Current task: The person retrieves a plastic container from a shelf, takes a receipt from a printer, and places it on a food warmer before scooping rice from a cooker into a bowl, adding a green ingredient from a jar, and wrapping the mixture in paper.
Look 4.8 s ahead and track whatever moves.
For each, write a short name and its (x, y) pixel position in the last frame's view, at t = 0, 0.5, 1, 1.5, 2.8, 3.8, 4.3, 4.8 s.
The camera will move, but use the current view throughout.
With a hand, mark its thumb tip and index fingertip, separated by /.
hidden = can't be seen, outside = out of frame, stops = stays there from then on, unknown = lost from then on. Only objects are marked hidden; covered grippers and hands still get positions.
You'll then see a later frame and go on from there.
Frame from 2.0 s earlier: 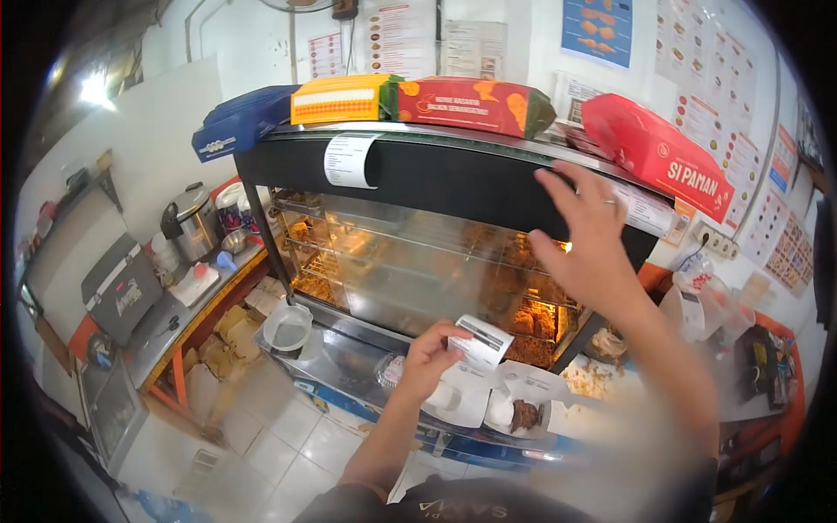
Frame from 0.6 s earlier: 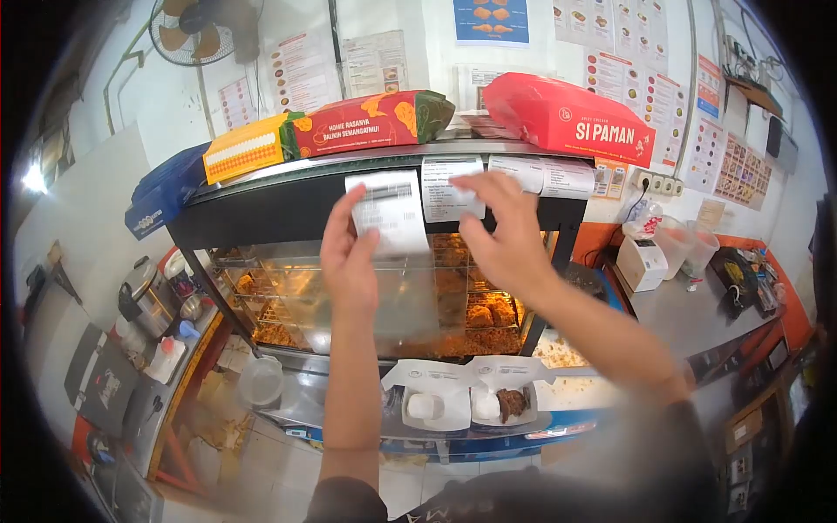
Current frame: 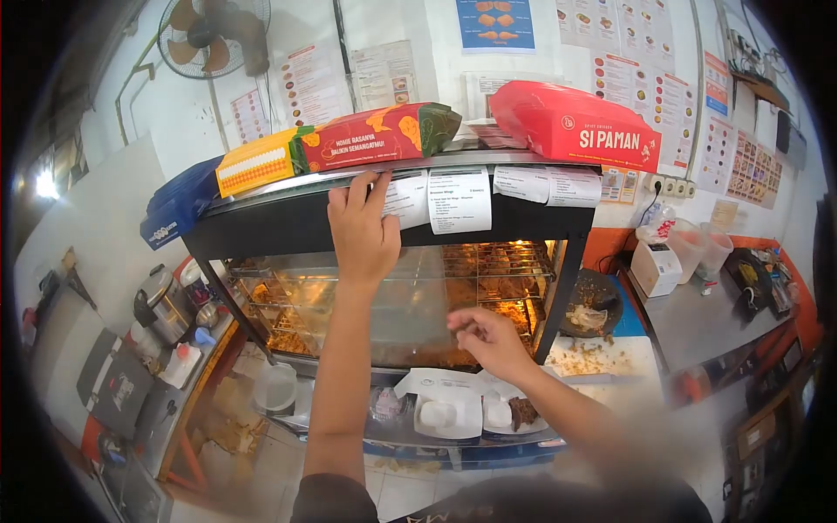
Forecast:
yellow, green and orange takeaway box: (259, 157) (259, 157) (259, 157) (285, 146) (304, 102) (404, 432) (392, 444) (474, 420)
left hand: (384, 213)/(385, 176) (335, 95)/(345, 80) (412, 87)/(401, 96) (310, 125)/(300, 131) (297, 76)/(286, 75) (389, 478)/(396, 474) (404, 476)/(410, 471) (426, 477)/(420, 457)
right hand: (462, 335)/(454, 319) (540, 396)/(536, 387) (565, 402)/(562, 391) (574, 412)/(571, 402) (561, 420)/(558, 412) (396, 441)/(383, 425) (408, 470)/(397, 463) (528, 462)/(533, 434)

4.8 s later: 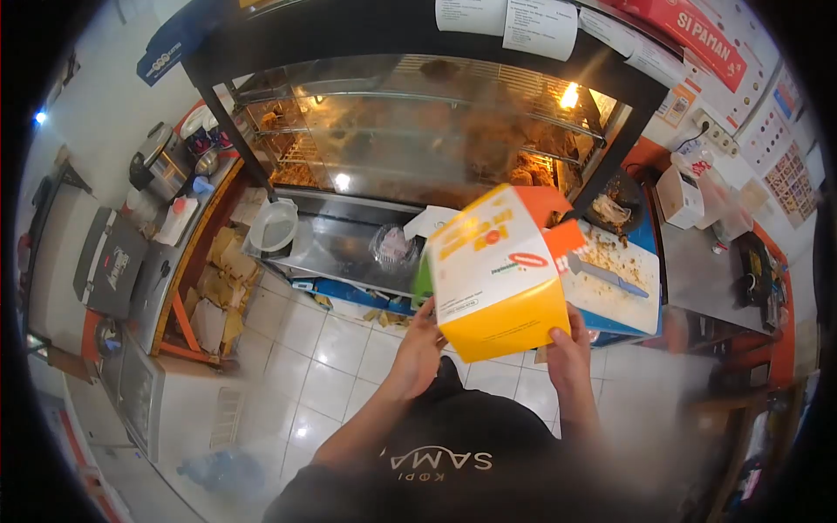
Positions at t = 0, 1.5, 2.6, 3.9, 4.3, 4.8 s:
yellow, green and orange takeaway box: (497, 272) (368, 402) (303, 226) hidden hidden hidden
rice cooker lid with black handle: (150, 146) (150, 146) (150, 146) (150, 146) (144, 148) (136, 124)
blue plastic rice scoop: (201, 187) (201, 187) (201, 187) (196, 183) (167, 180) (146, 155)
left hand: (436, 331)/(432, 306) (367, 402)/(373, 395) (283, 258)/(293, 263) (139, 184)/(134, 182) (127, 151)/(125, 148) (118, 114)/(118, 111)
right hand: (549, 334)/(556, 304) (383, 416)/(391, 417) (324, 320)/(330, 319) (200, 187)/(202, 182) (170, 171)/(171, 172) (150, 151)/(151, 151)

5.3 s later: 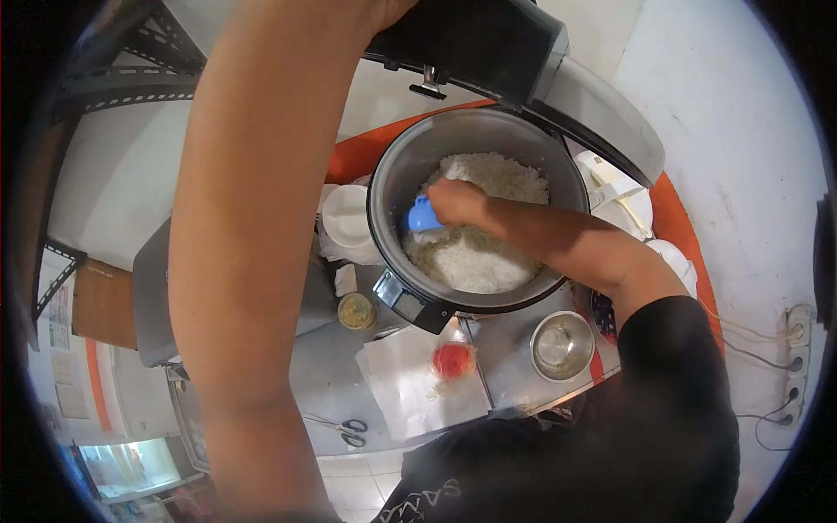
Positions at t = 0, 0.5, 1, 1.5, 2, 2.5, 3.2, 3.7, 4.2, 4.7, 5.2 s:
rice cooker lid with black handle: (530, 76) (534, 81) (526, 121) (464, 207) (435, 224) stops
blue plastic rice scoop: (425, 214) (432, 254) (457, 220) (368, 438) (282, 441) (240, 442) (261, 441) (293, 448) (280, 427) (279, 404) (277, 402)
blue plastic rice scoop: (192, 374) (192, 374) (192, 374) (192, 374) (192, 374) (192, 374) (259, 429) (287, 401) (265, 400) (256, 400) (247, 407)
cream rice paddle: hidden hidden hidden hidden (188, 357) (188, 357) (264, 418) (302, 403) (279, 403) (270, 406) (271, 414)
steel mixing bowl with green residue: (187, 360) (187, 360) (187, 360) (187, 360) (187, 360) (184, 353) (266, 407) (302, 383) stops
left hand: outside outside (513, 25)/outside (418, 292)/(404, 218) (177, 398)/(175, 396) (182, 379)/(182, 379) (242, 429)/(242, 423) (301, 413)/(281, 398) (280, 420)/(264, 406) (273, 418)/(257, 410) (259, 414)/(238, 404)
right hand: (444, 212)/(439, 209) (457, 262)/(463, 265) (472, 238)/(476, 243) (405, 430)/(403, 427) (322, 443)/(323, 439) (281, 446)/(283, 444) (306, 443)/(307, 442) (337, 449)/(340, 447) (324, 427)/(325, 417) (327, 407)/(330, 388) (341, 329)/(352, 303)

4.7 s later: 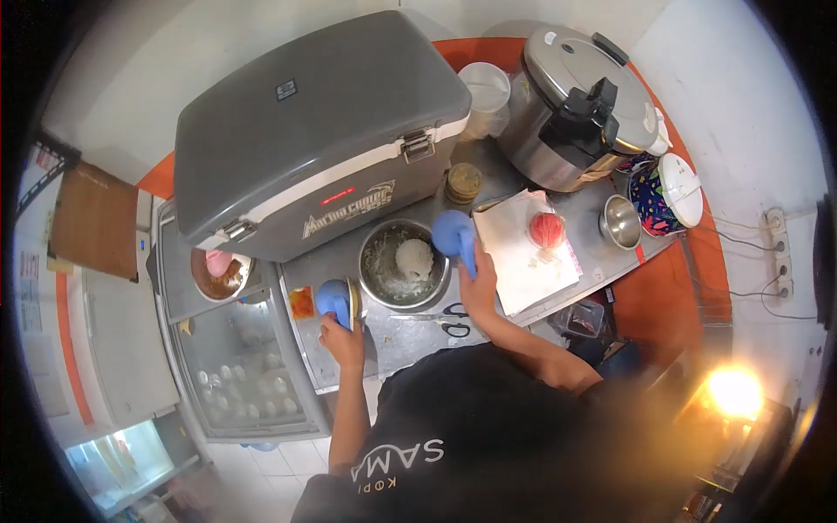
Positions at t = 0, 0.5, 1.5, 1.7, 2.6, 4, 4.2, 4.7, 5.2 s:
small jar of green seasoning: (462, 184) (463, 180) (412, 259) (390, 261) (388, 261) (429, 250) (457, 215) (478, 172) (479, 177)
round yellowish jar lid: (464, 179) (463, 175) (468, 219) (475, 234) (494, 241) (431, 242) (462, 203) (479, 166) (480, 172)
left hand: (355, 321)/(332, 315) (359, 303)/(329, 292) (426, 278)/(393, 243) (396, 279)/(372, 245) (407, 276)/(370, 248) (450, 271)/(419, 226) (454, 250)/(417, 207) (366, 296)/(351, 284) (375, 292)/(360, 281)
right hand: (462, 269)/(471, 242) (459, 193)/(476, 165) (456, 250)/(467, 194) (463, 260)/(479, 208) (481, 266)/(497, 217) (429, 266)/(423, 222) (454, 220)/(457, 187) (465, 182)/(483, 153) (466, 262)/(470, 250)

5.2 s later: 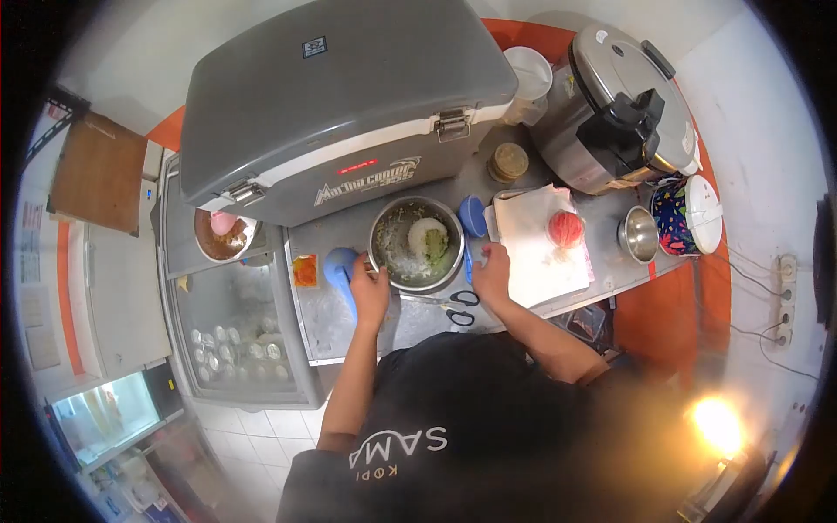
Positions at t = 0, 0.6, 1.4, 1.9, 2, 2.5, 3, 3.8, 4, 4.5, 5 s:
blue plastic rice scoop: (472, 220) (484, 223) (474, 202) (474, 190) stops
blue plastic rice scoop: (340, 269) (340, 269) (340, 269) (358, 255) (395, 243) (417, 238) (410, 255) (402, 244) (414, 258) (426, 231) (423, 251)
left hand: (383, 270)/(369, 257) (387, 280)/(383, 278) (362, 291)/(346, 287) (382, 293)/(371, 285) (407, 296)/(394, 279) (395, 276)/(392, 281) (395, 275)/(392, 282) (398, 275)/(399, 280) (392, 272)/(397, 279) (400, 272)/(401, 280) (398, 275)/(400, 282)
right hand: (481, 251)/(487, 240) (484, 263)/(490, 242) (483, 217)/(489, 203) (400, 279)/(401, 255) (405, 272)/(411, 247) (427, 248)/(432, 221) (419, 266)/(423, 241) (415, 247)/(421, 224) (424, 260)/(423, 234) (434, 239)/(444, 217) (434, 256)/(435, 234)

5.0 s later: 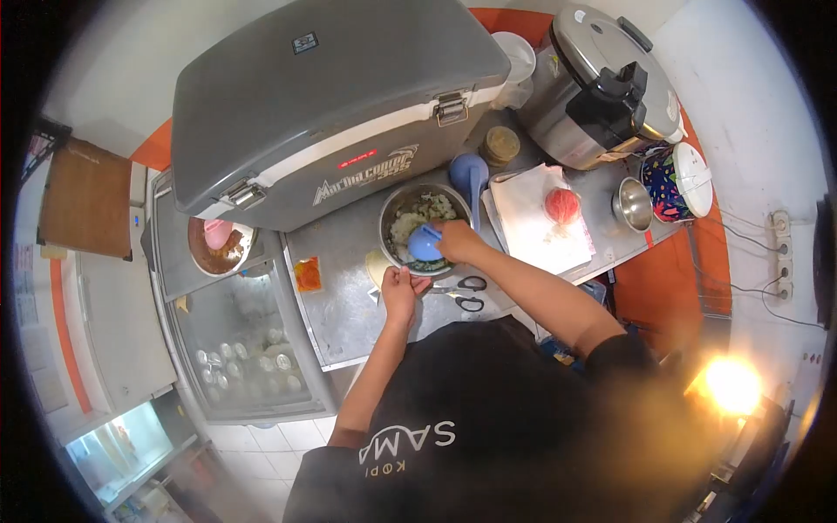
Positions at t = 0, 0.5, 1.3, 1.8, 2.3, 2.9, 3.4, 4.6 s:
blue plastic rice scoop: (425, 242) (434, 216) (424, 229) (410, 231) (430, 247) (418, 238) (429, 213) (433, 239)
left hand: (404, 267)/(408, 274) (411, 264)/(409, 269) (419, 263)/(417, 261) (423, 261)/(425, 260) (408, 253)/(417, 256) (419, 256)/(420, 250) (419, 259)/(419, 254) (409, 251)/(415, 253)
right hand: (438, 244)/(437, 222) (438, 225)/(448, 206) (441, 236)/(436, 208) (429, 238)/(423, 204) (449, 244)/(437, 211) (438, 238)/(425, 207) (441, 223)/(435, 190) (451, 237)/(438, 210)

